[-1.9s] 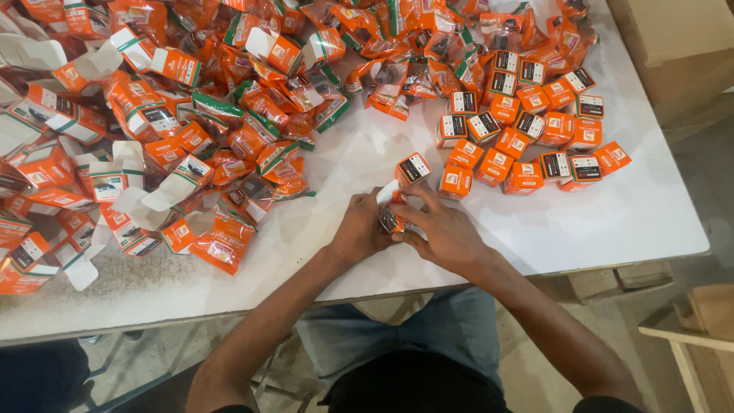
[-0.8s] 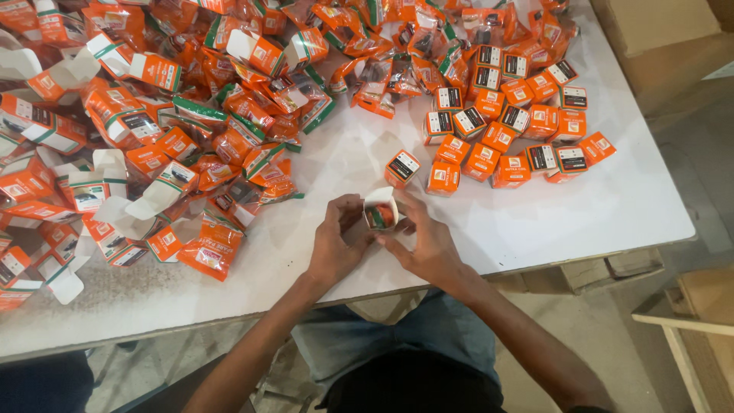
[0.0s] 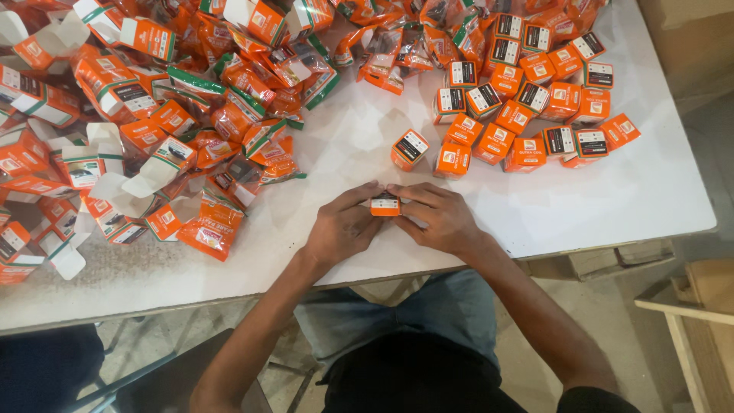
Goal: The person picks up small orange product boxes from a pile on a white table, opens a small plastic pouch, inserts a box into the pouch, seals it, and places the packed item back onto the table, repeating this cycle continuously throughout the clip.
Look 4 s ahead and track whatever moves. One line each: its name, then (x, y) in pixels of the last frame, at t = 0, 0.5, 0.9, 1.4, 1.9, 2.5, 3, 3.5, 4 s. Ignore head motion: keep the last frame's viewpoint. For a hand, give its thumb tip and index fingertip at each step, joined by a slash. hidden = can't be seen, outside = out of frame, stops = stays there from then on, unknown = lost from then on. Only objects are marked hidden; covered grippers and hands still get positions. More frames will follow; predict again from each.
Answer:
orange carton with black label: (385, 204) (386, 208) (387, 203) (392, 189) (423, 160) stops
orange carton with black label: (311, 15) (311, 15) (311, 15) (311, 15) (311, 15) outside (381, 193) (389, 213) (399, 212)
orange and green plastic pouch: (279, 170) (279, 170) (279, 170) (279, 170) (308, 174) (316, 174) (390, 234) (407, 251) (418, 220)
orange and green plastic pouch: (267, 140) (267, 140) (267, 140) (267, 140) (299, 140) (313, 136) stops
left hand: (382, 219)/(379, 210) (378, 225)/(383, 210) (377, 221)/(380, 206) (346, 203)/(351, 179) (297, 147)/(298, 136) (328, 3)/(315, 2) (344, 206)/(362, 204) (389, 233)/(387, 197) (399, 246)/(385, 187)
right hand: (396, 220)/(398, 208) (396, 223)/(393, 203) (397, 214)/(393, 204) (400, 206)/(397, 196) (311, 190)/(313, 149) (315, 196)/(321, 170) (400, 228)/(398, 188) (414, 241)/(400, 220) (415, 211)/(417, 193)

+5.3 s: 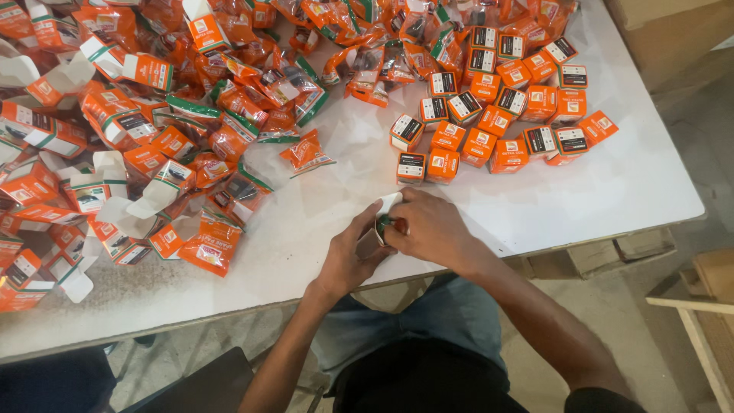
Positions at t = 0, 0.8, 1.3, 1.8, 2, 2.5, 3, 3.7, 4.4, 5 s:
orange carton with black label: (387, 224) (388, 220) (385, 212) (385, 225) (389, 226) (389, 221) (386, 223) (399, 185) stops
orange carton with orange lid: (206, 30) (206, 30) (206, 30) (206, 30) (206, 30) (206, 30) (206, 30) (206, 30) (339, 195) (373, 235)
orange and green plastic pouch: (305, 153) (305, 153) (305, 153) (305, 153) (305, 153) (305, 153) (305, 153) (371, 245) (414, 230) (374, 243)
left hand: (393, 251)/(376, 200) (384, 241)/(370, 210) (386, 242)/(384, 214) (383, 235)/(374, 221) (380, 235)/(386, 223) (382, 240)/(387, 228) (369, 248)/(386, 228) (303, 127)/(290, 106) (358, 204)/(336, 159) (381, 259)/(360, 203)
right hand: (391, 229)/(395, 223) (385, 244)/(396, 208) (397, 243)/(390, 214) (398, 233)/(405, 219) (395, 239)/(396, 213) (400, 234)/(394, 223) (394, 236)/(395, 228) (384, 252)/(354, 221) (419, 211)/(401, 215) (370, 265)/(369, 224)

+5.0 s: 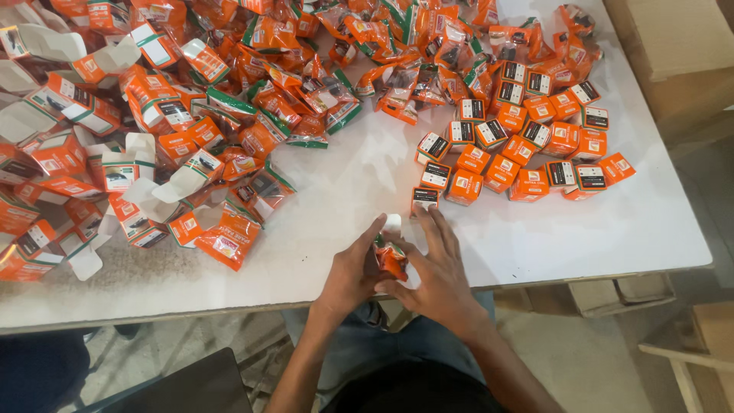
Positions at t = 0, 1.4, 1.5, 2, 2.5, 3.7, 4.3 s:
orange carton with orange lid: (388, 249) (387, 247) (388, 247) (385, 258) (387, 254) (422, 223) (422, 223)
clear and orange plastic pouch: (263, 192) (263, 192) (263, 192) (263, 192) (263, 192) (362, 232) (392, 242)
left hand: (392, 274)/(378, 216) (387, 266)/(374, 236) (385, 268)/(382, 238) (382, 269)/(371, 270) (381, 273)/(386, 258) (348, 235)/(349, 227) (257, 64)/(212, 9)
right hand: (384, 278)/(390, 237) (390, 274)/(402, 233) (393, 275)/(399, 240) (394, 274)/(400, 265) (392, 266)/(393, 251) (377, 246)/(366, 226) (391, 256)/(399, 237)

